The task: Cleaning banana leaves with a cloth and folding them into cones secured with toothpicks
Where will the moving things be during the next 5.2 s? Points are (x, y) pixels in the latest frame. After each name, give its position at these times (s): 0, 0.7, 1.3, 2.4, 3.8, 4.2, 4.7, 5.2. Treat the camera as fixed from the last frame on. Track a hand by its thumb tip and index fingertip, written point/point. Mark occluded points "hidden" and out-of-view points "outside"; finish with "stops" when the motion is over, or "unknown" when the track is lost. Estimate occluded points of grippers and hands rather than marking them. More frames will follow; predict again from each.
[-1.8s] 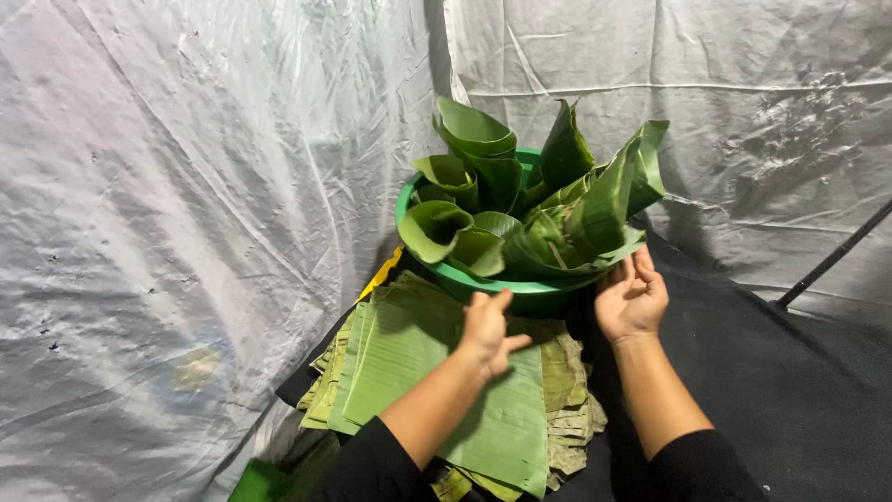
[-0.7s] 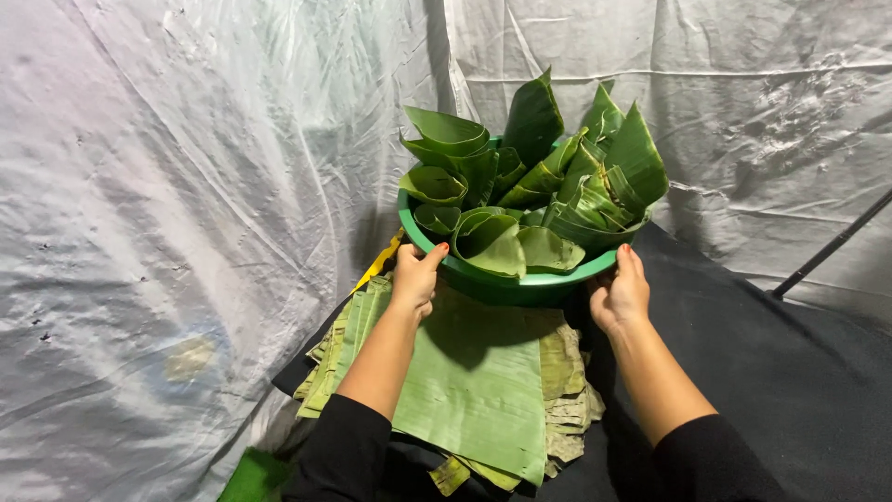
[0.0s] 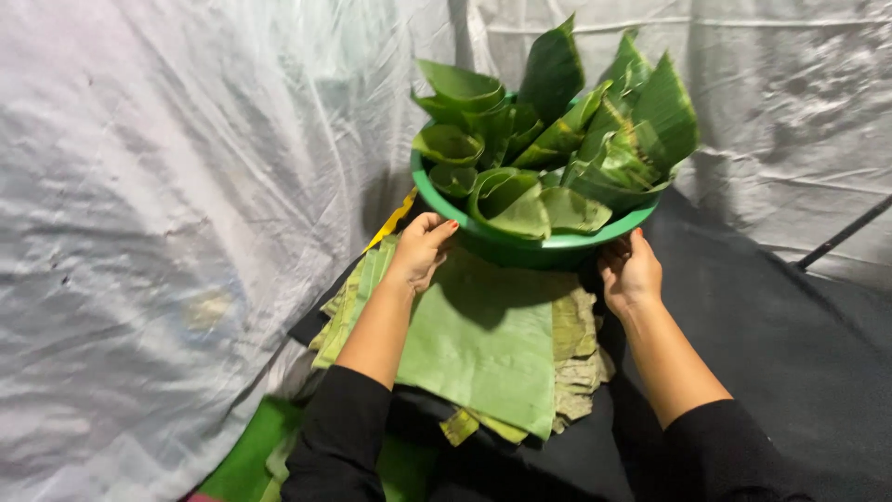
green plastic basin of leaf cones: (535, 179) (536, 198) stops
rectangular banana leaf sheet: (470, 337) (456, 369) (463, 355) (480, 378) (821, 441) (824, 451) stops
white checkered cloth: hidden hidden hidden outside outside outside (821, 454) outside
left hand: (460, 225)/(451, 224) (385, 331)/(366, 311) (398, 350)/(369, 318) (387, 334)/(373, 326) (685, 400)/(680, 355) (695, 416)/(685, 371) (691, 422)/(686, 371) (687, 426)/(681, 371)
right hand: (639, 228)/(626, 224) (523, 373)/(527, 337) (525, 388)/(543, 343) (558, 389)/(563, 364) outside outside (718, 429)/(719, 397) (830, 469)/(835, 439)

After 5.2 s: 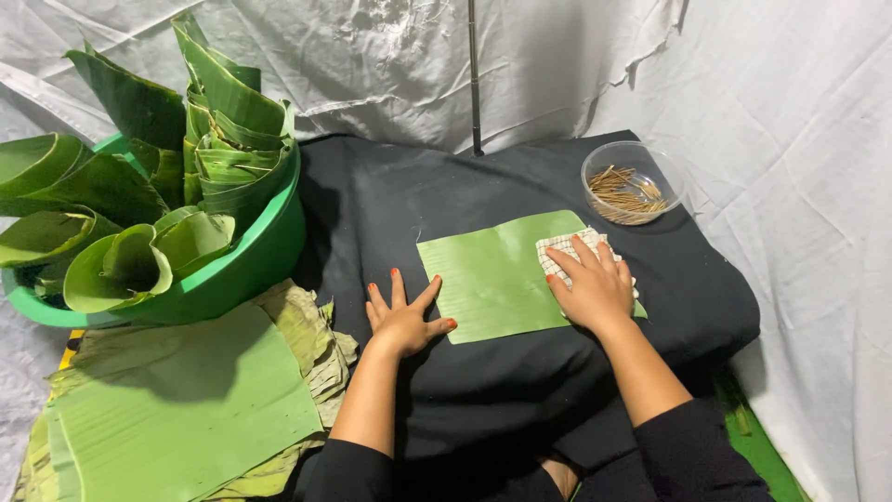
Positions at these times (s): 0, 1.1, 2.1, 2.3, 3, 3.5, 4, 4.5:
white checkered cloth: (584, 272) (496, 285) (511, 247) (553, 239) (534, 264) (513, 286) (594, 285) (517, 294)
right hand: (554, 280)/(549, 257) (468, 302)/(461, 278) (485, 257)/(479, 236) (524, 245)/(523, 223) (505, 279)/(501, 256) (484, 309)/(476, 283) (566, 299)/(559, 271) (487, 317)/(477, 293)

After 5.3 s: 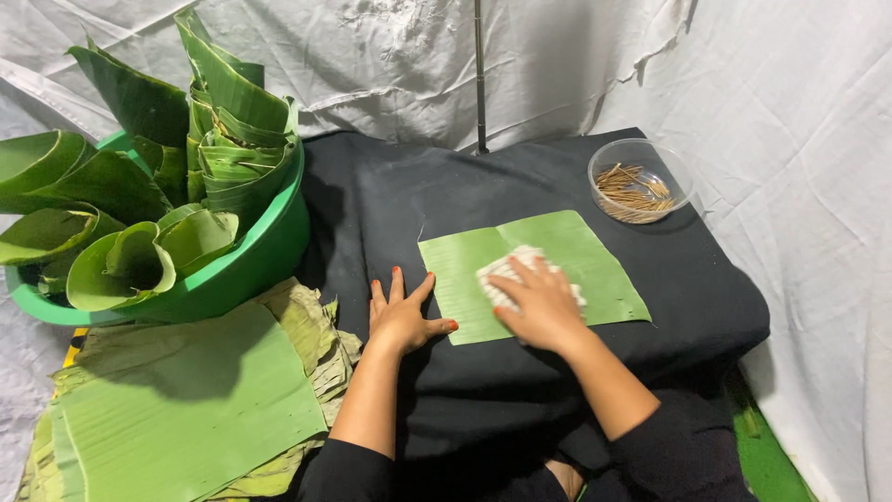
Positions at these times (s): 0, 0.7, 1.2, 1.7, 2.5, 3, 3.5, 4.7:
white checkered cloth: (528, 284) (539, 252) (537, 242) (499, 280) (578, 281) (547, 290) (540, 287) (513, 287)
right hand: (498, 308)/(487, 278) (508, 263)/(504, 238) (507, 254)/(503, 230) (466, 300)/(459, 273) (545, 288)/(543, 262) (603, 287)/(594, 261) (597, 293)/(589, 269) (598, 297)/(589, 271)

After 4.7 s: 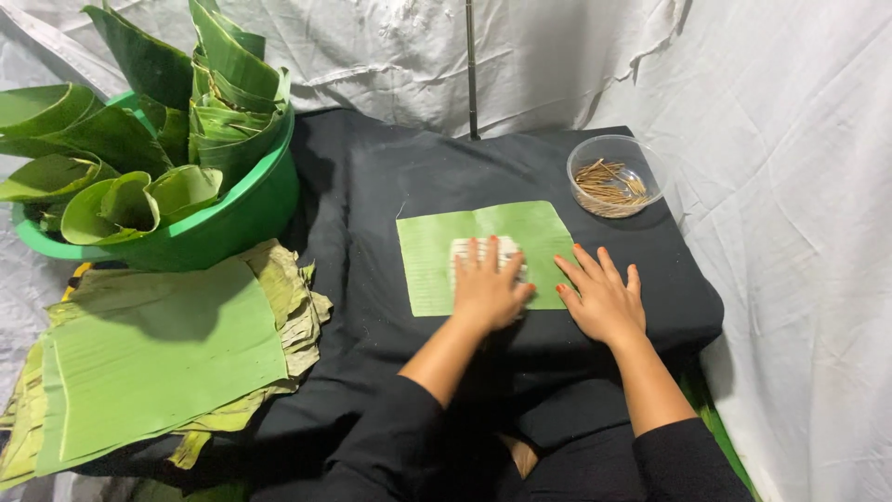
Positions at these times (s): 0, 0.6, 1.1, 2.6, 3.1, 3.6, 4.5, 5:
white checkered cloth: (486, 272) (434, 275) (477, 258) (499, 255) (422, 256) (498, 272) (479, 252) (410, 244)
left hand: (532, 284)/(520, 257) (473, 277)/(458, 251) (513, 257)/(504, 238) (542, 267)/(537, 243) (457, 255)/(449, 234) (541, 290)/(539, 264) (519, 260)/(517, 238) (437, 246)/(440, 227)

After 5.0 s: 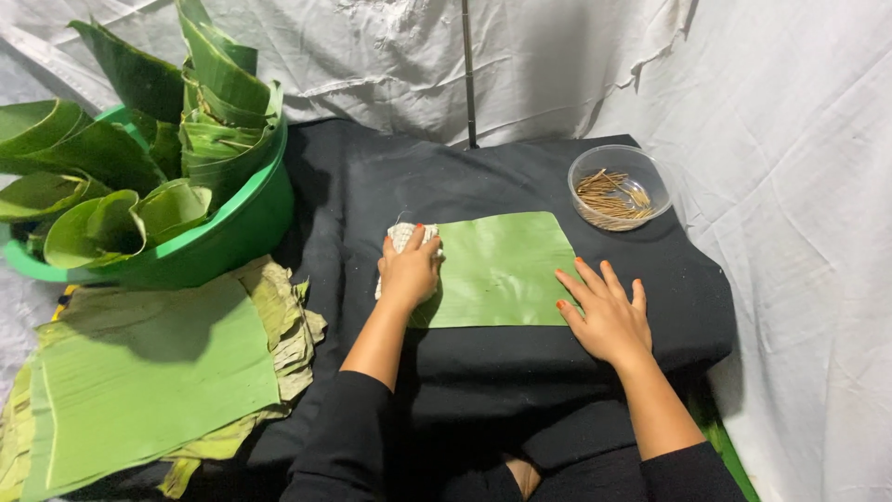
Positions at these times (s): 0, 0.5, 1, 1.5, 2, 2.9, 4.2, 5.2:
white checkered cloth: (410, 259) (349, 280) (346, 284) (346, 284) (346, 284) (346, 284) (355, 275) (475, 281)
left hand: (438, 260)/(440, 241) (387, 278)/(377, 264) (422, 335)/(422, 300) (445, 325)/(441, 297) (428, 301)/(434, 297) (385, 269)/(392, 261) (386, 290)/(382, 258) (524, 308)/(500, 265)
right hand: (563, 304)/(561, 277) (565, 304)/(560, 276) (565, 301)/(559, 273) (556, 304)/(560, 272) (545, 327)/(553, 281) (615, 268)/(620, 261) (549, 282)/(558, 250) (546, 287)/(554, 257)

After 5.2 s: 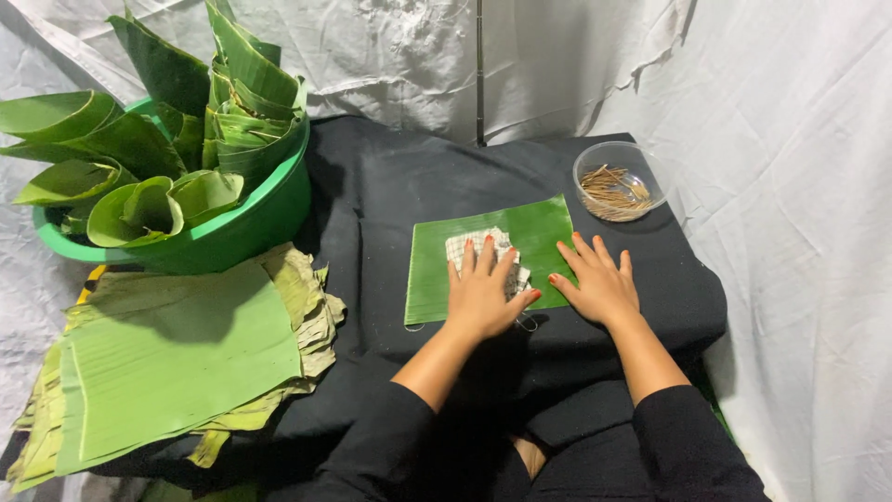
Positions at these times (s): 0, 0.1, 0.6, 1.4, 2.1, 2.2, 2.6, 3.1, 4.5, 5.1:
white checkered cloth: (486, 269) (486, 269) (425, 275) (437, 275) (439, 253) (426, 252) (490, 246) (426, 239) (465, 277) (494, 285)
left hand: (535, 294)/(511, 253) (540, 284)/(520, 256) (466, 286)/(460, 264) (469, 283)/(460, 254) (470, 260)/(462, 235) (456, 259)/(448, 234) (519, 258)/(516, 233) (457, 244)/(447, 222) (494, 293)/(490, 263) (527, 302)/(521, 269)

